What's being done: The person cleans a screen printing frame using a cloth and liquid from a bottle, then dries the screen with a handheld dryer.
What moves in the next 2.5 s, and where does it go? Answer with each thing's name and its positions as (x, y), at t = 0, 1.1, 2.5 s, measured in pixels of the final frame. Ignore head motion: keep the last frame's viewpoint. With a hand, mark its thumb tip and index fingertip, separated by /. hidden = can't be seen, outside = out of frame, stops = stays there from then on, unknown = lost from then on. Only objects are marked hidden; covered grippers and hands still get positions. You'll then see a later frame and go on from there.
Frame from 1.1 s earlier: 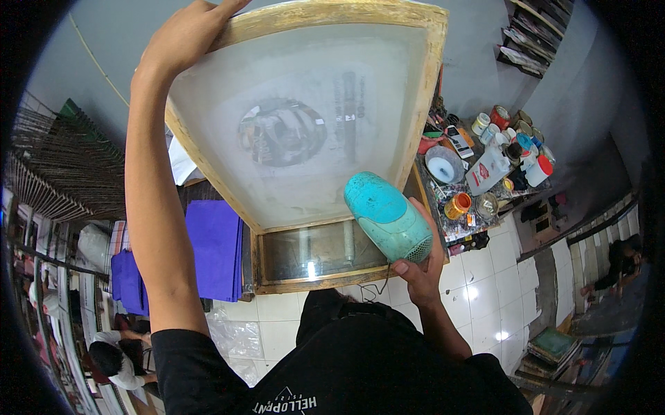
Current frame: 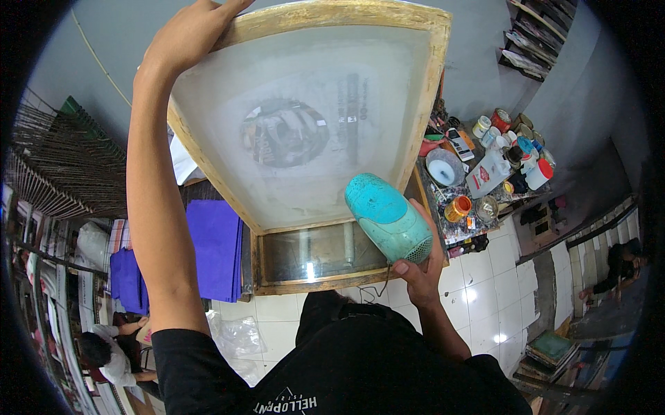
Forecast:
teal handheld dryer: (388, 220) (388, 221) (344, 216)
left hand: (244, 2)/(222, 32) (249, 1)/(229, 28) (254, 2)/(236, 28)
right hand: (395, 264)/(415, 203) (394, 264)/(414, 204) (355, 269)/(373, 191)

